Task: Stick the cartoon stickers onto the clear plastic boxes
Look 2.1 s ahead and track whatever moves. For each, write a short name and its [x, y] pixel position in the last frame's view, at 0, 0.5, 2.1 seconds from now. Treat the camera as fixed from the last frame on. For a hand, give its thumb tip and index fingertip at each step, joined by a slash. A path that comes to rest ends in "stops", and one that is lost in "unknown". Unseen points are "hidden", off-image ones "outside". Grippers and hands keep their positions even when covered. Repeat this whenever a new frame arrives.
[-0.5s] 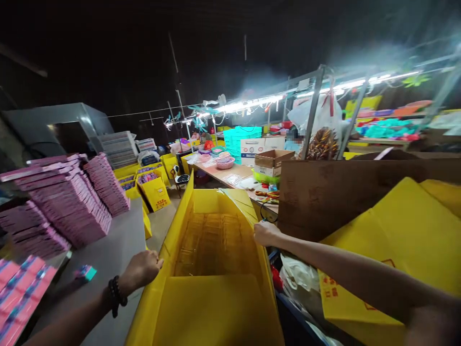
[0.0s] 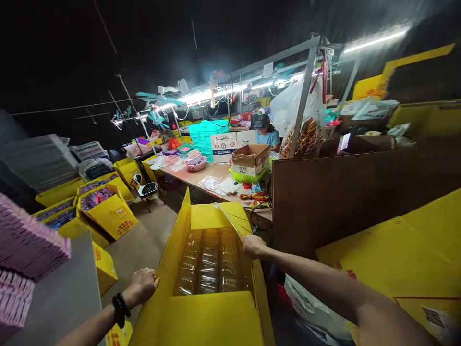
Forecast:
yellow cardboard carton holding clear plastic boxes: [207, 279] [207, 256] [217, 256]
left hand: [158, 278]/[154, 285] [177, 242]/[172, 244] [229, 258]/[227, 257]

